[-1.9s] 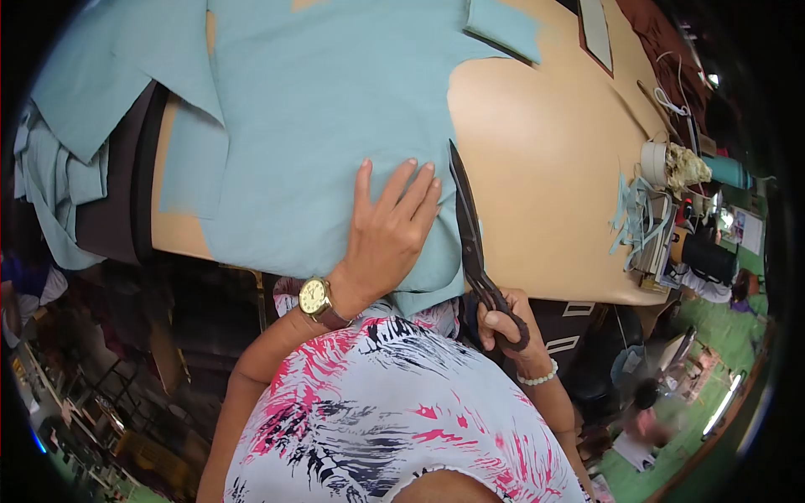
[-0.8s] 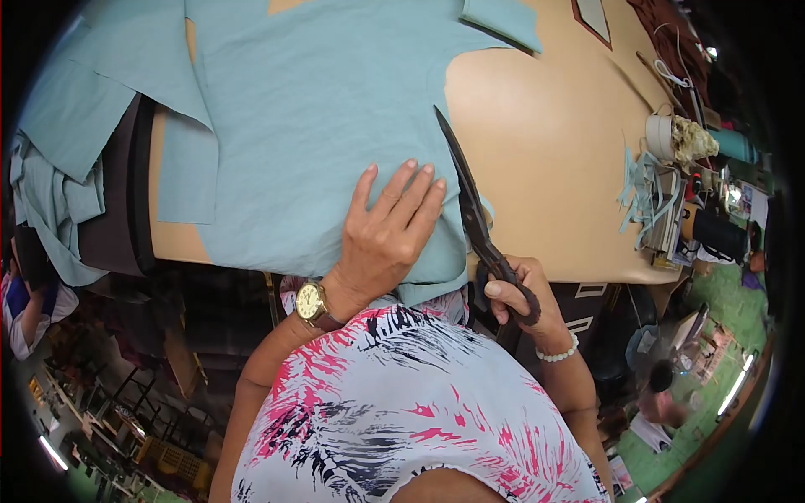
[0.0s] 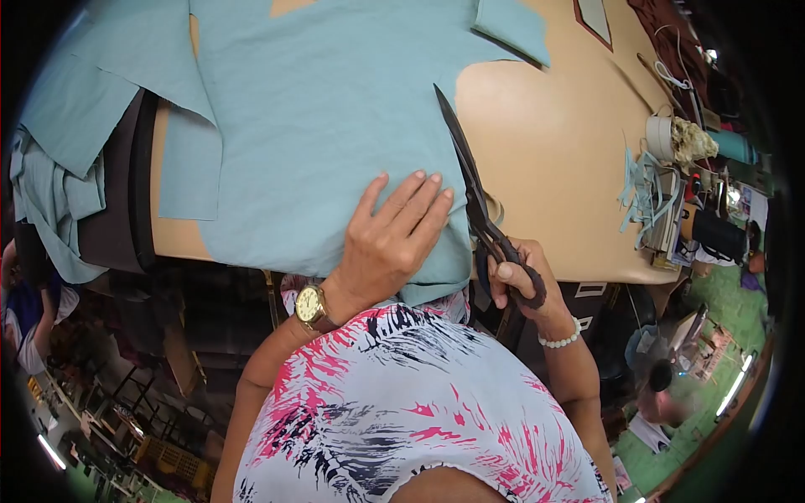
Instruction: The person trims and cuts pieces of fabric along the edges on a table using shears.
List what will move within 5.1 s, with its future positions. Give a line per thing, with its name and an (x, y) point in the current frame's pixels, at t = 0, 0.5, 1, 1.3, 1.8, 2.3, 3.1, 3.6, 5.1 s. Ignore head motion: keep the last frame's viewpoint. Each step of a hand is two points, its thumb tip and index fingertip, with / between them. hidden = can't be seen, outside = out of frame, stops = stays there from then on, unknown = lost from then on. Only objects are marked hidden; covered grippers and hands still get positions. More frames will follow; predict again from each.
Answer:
large dark tailor's shears: (478, 210) (476, 213) (477, 217) (471, 218) (467, 222) (456, 225) (455, 217) (449, 233) (460, 247)
left hand: (430, 219)/(446, 191) (433, 219)/(446, 191) (392, 147)/(388, 63) (396, 153)/(378, 68) unknown
right hand: (492, 268)/(493, 274) (483, 265)/(487, 276) (473, 268)/(485, 282) (465, 275)/(474, 284) (454, 278)/(468, 286) (440, 274)/(453, 289) (448, 253)/(452, 279) (428, 275)/(445, 300) (448, 279)/(456, 302)

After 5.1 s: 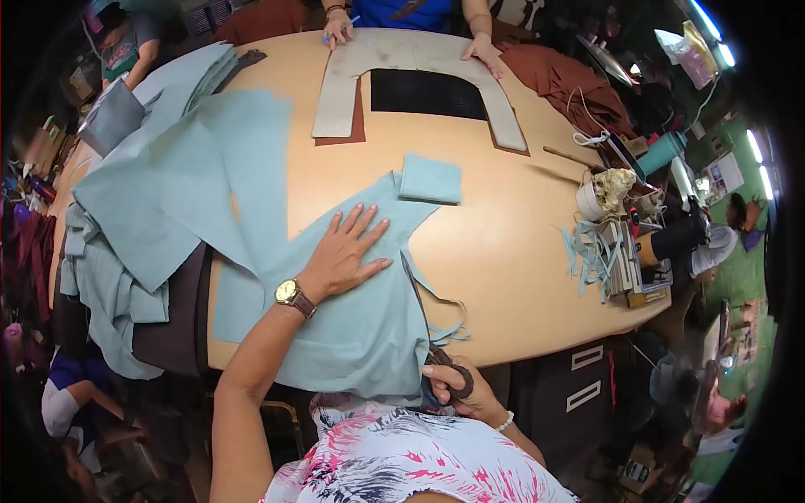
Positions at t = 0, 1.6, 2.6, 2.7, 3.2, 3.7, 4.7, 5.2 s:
large dark tailor's shears: (429, 342) (422, 323) (421, 331) (420, 331) (417, 333) (415, 334) (405, 327) (397, 322)
light blue fabric panel: (352, 296) hidden hidden (358, 323) stops
right hand: (426, 364)/(436, 379) (430, 342)/(432, 362) (420, 355)/(430, 371) (418, 356)/(431, 371) (412, 365)/(422, 377) (408, 367)/(420, 378) (396, 359)/(413, 374) (394, 344)/(400, 361)

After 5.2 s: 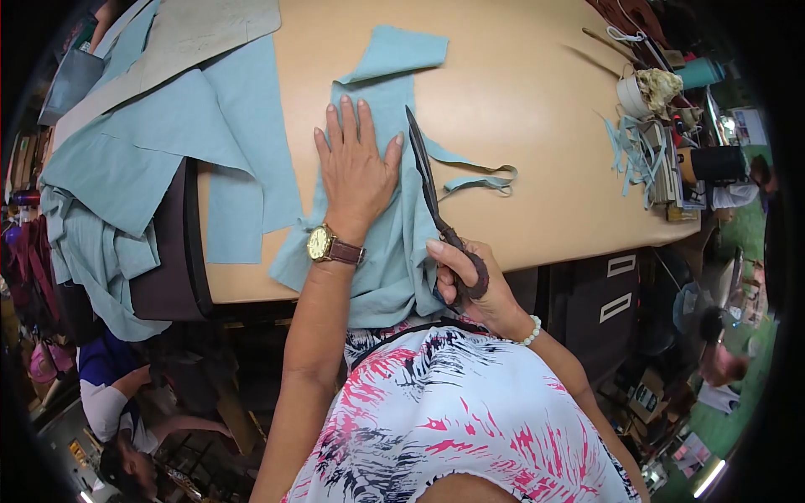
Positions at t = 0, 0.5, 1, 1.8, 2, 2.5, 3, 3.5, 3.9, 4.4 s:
large dark tailor's shears: (435, 214) (431, 220) (425, 209) (442, 172) (446, 175) (423, 116) (464, 203) (479, 221) (478, 229) (471, 211)
light blue fabric panel: (384, 220) (382, 222) (380, 224) (362, 172) (367, 188) (375, 181) (374, 194) (398, 194) stops
right hand: (433, 243)/(440, 264) (426, 249)/(434, 270) (423, 232)/(426, 255) (468, 192)/(469, 220) (469, 195)/(471, 217) (433, 143)/(451, 164) (490, 236)/(499, 262) (491, 286)/(489, 291) (499, 305)/(488, 295) (495, 291)/(482, 288)

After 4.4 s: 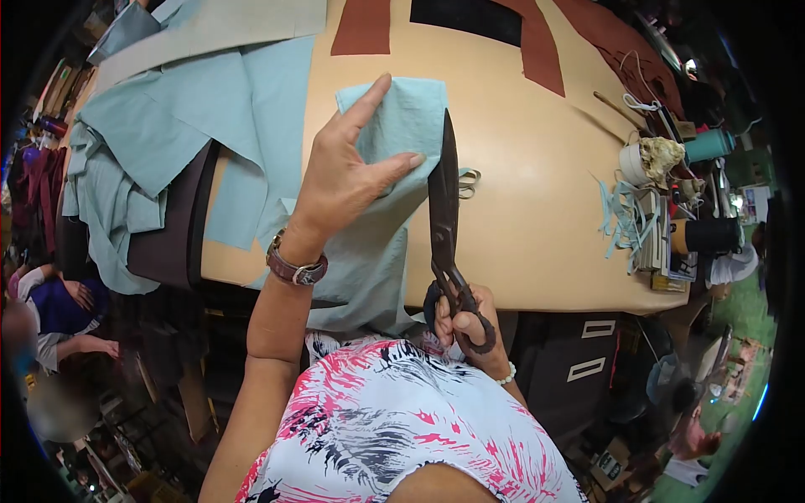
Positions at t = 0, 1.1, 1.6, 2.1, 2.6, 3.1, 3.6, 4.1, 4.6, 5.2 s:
large dark tailor's shears: (444, 241) (442, 236) (446, 234) (446, 221) (446, 223) (445, 228) (453, 225) stops
light blue fabric panel: (381, 207) (383, 209) (389, 211) (393, 216) (393, 220) (384, 211) (388, 205) (394, 215) stops
left hand: (414, 160)/(387, 80) (419, 162)/(383, 83) (421, 176)/(388, 88) (428, 195)/(396, 104) (429, 197)/(398, 108) (416, 150)/(376, 74) (413, 153)/(409, 84) (414, 184)/(407, 103) unknown
right hand: (451, 315)/(442, 313) (432, 304)/(434, 302) (435, 312)/(435, 302) (433, 296)/(433, 290) (430, 292)/(433, 294) (423, 290)/(433, 294) (443, 300)/(440, 301) (450, 292)/(444, 294) (447, 291)/(445, 297) (446, 300)/(443, 302)

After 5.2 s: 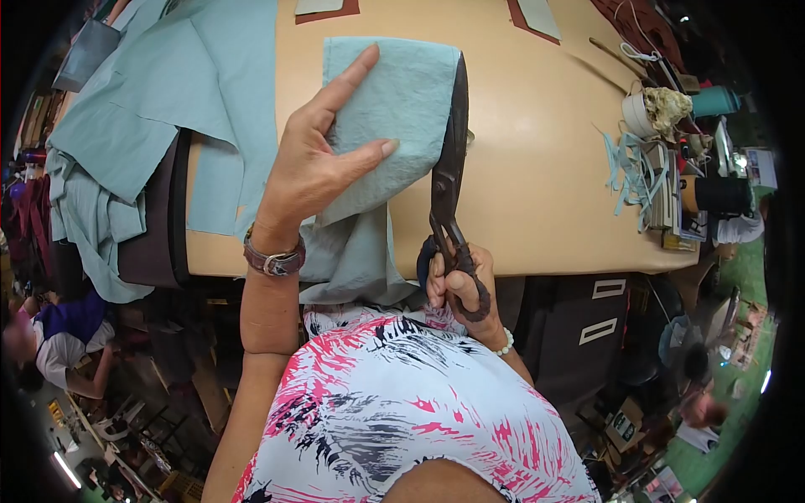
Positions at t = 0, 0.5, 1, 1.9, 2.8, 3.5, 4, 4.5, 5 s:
large dark tailor's shears: (445, 186) (445, 188) (443, 189) (448, 190) (448, 194) (456, 201) (453, 202) (471, 186) (491, 156)
light blue fabric panel: (371, 186) (372, 186) (374, 181) (385, 177) (380, 168) (391, 178) (393, 169) (401, 175) (361, 168)
left hand: (392, 145)/(374, 56) (393, 145)/(375, 54) (391, 146)/(375, 56) (400, 158)/(379, 65) (389, 104)/(366, 31) (399, 136)/(375, 50) (402, 135)/(371, 51) (409, 160)/(384, 71) (364, 136)/(335, 66)
right hand: (440, 274)/(437, 275) (434, 271)/(439, 276) (422, 269)/(430, 271) (421, 262)/(430, 266) (431, 279)/(433, 276) (420, 273)/(430, 263) (413, 272)/(431, 272) (424, 257)/(434, 251) (456, 217)/(479, 231)

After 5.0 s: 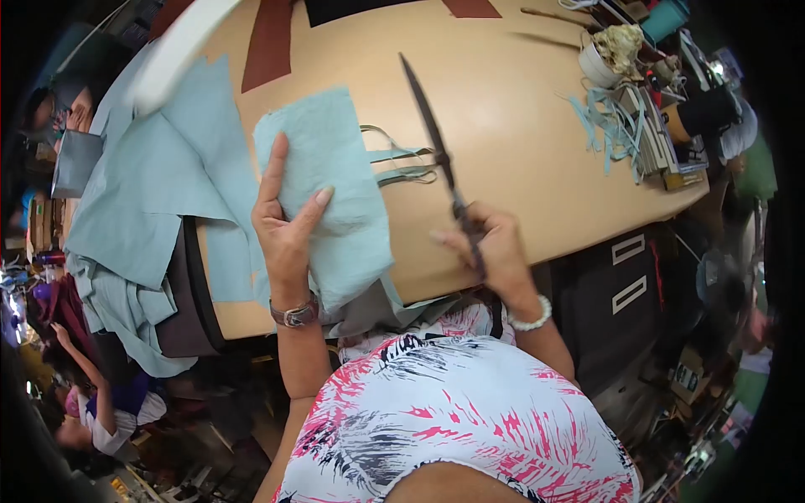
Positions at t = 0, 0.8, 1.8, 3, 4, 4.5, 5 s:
large dark tailor's shears: (447, 170) (479, 110) (479, 110) (479, 110) (515, 188) (515, 221) (512, 273)
light blue fabric panel: (333, 220) (327, 266) (318, 187) (208, 226) (248, 222) (253, 213) (264, 207)
thin light blue fabric strip: (396, 157) (417, 167) hidden hidden hidden hidden hidden
left hand: (326, 192)/(284, 139) (250, 217)/(249, 163) (341, 169)/(322, 99) (134, 279)/(117, 256) (435, 178)/(432, 168) (429, 178)/(431, 168) (430, 177)/(437, 161)
right hand: (435, 235)/(462, 241) (454, 139)/(441, 128) outside (483, 128)/(481, 96) (523, 239)/(536, 239) (513, 264)/(522, 260) (513, 320)/(524, 327)

